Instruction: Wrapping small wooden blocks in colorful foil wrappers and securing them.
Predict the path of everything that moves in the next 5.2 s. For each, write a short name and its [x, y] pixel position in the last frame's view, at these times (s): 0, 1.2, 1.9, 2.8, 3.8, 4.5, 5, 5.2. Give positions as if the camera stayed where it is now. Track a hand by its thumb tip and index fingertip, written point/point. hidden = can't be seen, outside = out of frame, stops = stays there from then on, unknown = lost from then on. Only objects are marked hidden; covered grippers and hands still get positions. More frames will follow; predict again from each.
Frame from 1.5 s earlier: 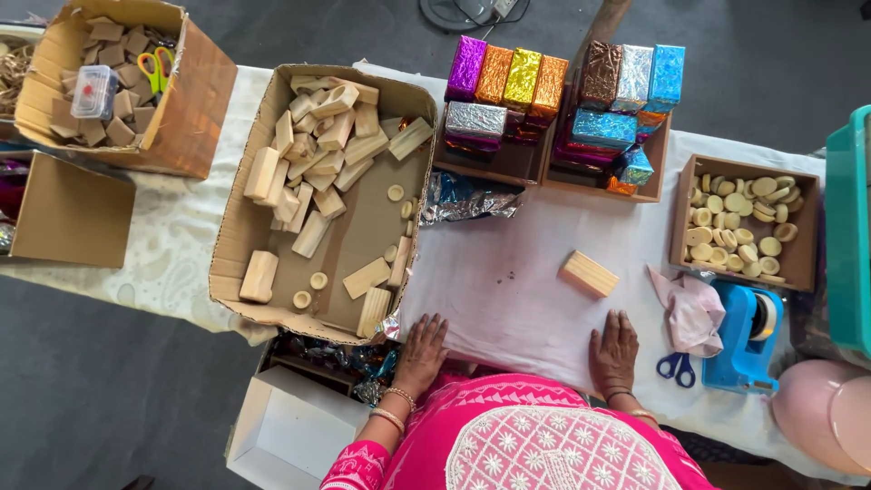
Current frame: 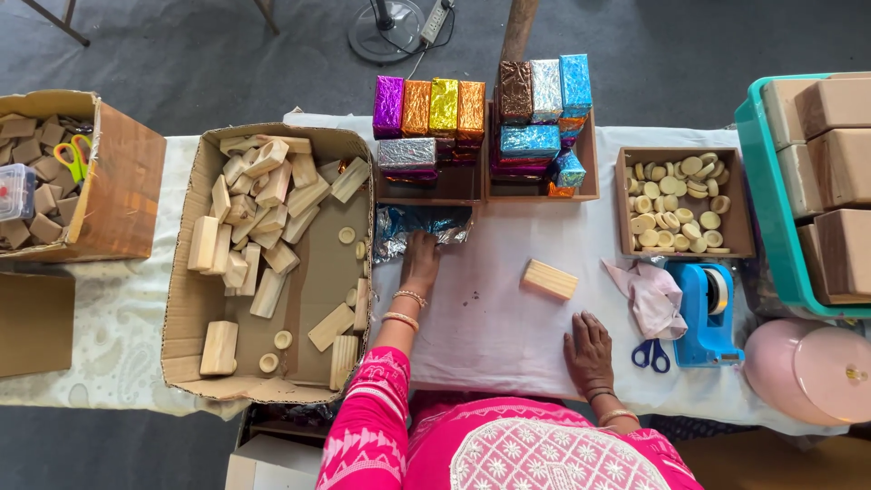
blue foil sheet: [415, 225] [410, 224] [423, 244] [474, 297] [477, 307] [463, 313] [464, 330] [469, 347]
left hand: [438, 248]/[436, 241] [432, 252]/[437, 249] [453, 292]/[455, 291] [484, 367]/[484, 369] [446, 317]/[439, 306] [460, 358]/[460, 354] [461, 379]/[461, 373] [465, 399]/[461, 400]
right hand: [568, 335]/[576, 313] [568, 334]/[577, 312] [570, 336]/[578, 314] [530, 310]/[534, 297] [521, 287]/[511, 285] [509, 309]/[510, 312] [509, 329]/[514, 330] [514, 345]/[521, 343]

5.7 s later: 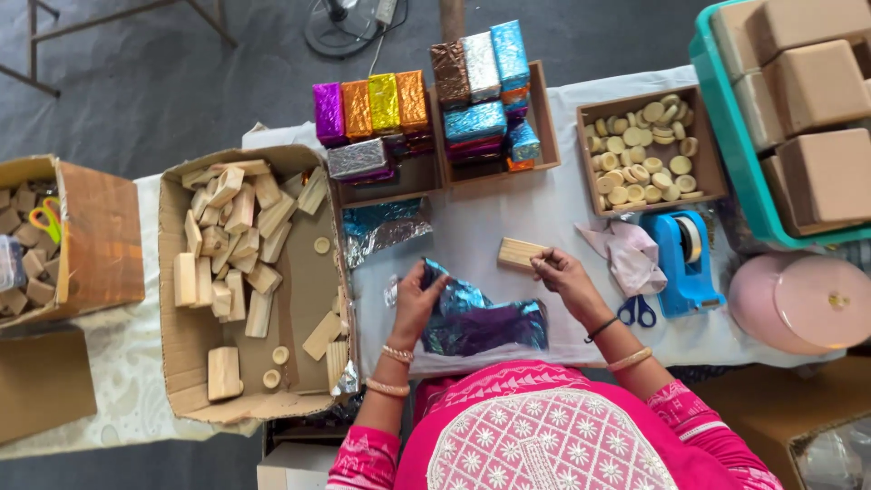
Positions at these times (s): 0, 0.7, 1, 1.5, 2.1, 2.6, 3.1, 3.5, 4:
blue foil sheet: [476, 316] [509, 267] [511, 266] [513, 278] [529, 244] [522, 235] [504, 259] [518, 268] [515, 260]
left hand: [450, 279]/[443, 278] [499, 249]/[506, 228] [493, 242]/[496, 229] [475, 231]/[469, 228] [478, 249]/[478, 224] [461, 238]/[459, 230] [455, 239]/[453, 243] [450, 246]/[450, 240] [515, 243]/[504, 239]
right hand: [537, 261]/[532, 262] [551, 263]/[538, 261] [542, 277]/[546, 249] [568, 265]/[565, 256] [594, 239]/[588, 228] [583, 236]/[579, 216] [579, 231]/[581, 224] [560, 231]/[563, 231] [537, 238]/[536, 220]

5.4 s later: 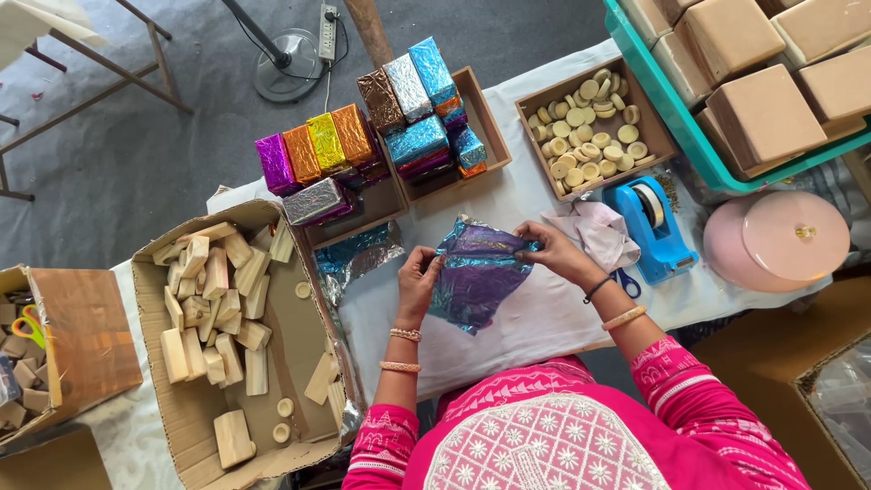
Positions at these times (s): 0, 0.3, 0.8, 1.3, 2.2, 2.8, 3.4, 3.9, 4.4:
blue foil sheet: [478, 274] [478, 279] [474, 290] [481, 305] [489, 268] [480, 271] [468, 278] [469, 298] [466, 291]
left hand: [442, 257]/[440, 258] [443, 255]/[440, 252] [435, 255]/[437, 252] [457, 256]/[452, 252] [435, 267]/[427, 266] [418, 260]/[412, 257] [410, 273]/[406, 270] [459, 258]/[456, 260] [446, 251]/[443, 253]
right hand: [516, 257]/[512, 240] [526, 257]/[524, 243] [543, 250]/[540, 236] [511, 256]/[511, 251] [535, 225]/[532, 222] [532, 210]/[530, 222] [508, 214]/[517, 226] [482, 239]/[486, 246] [490, 271]/[490, 248]

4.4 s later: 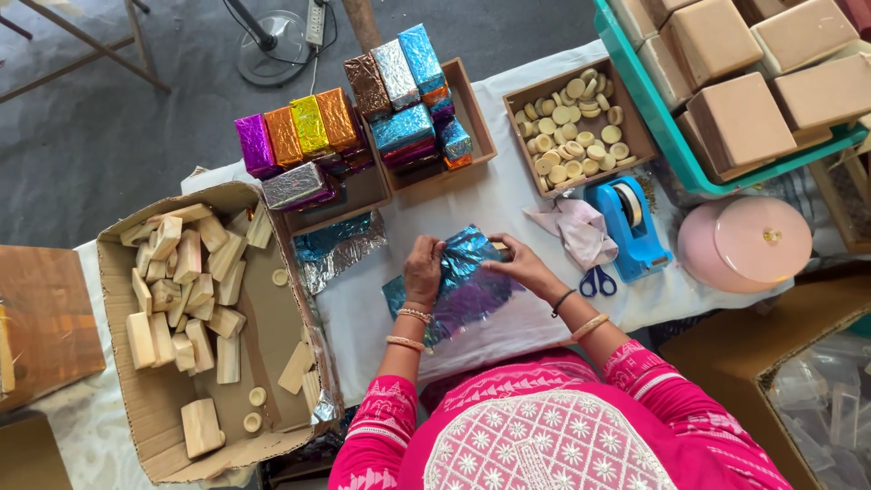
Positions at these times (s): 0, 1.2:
blue foil sheet: [460, 283] [458, 320]
left hand: [442, 242]/[438, 245] [458, 272]/[450, 272]
right hand: [485, 265]/[485, 242] [593, 292]/[607, 270]

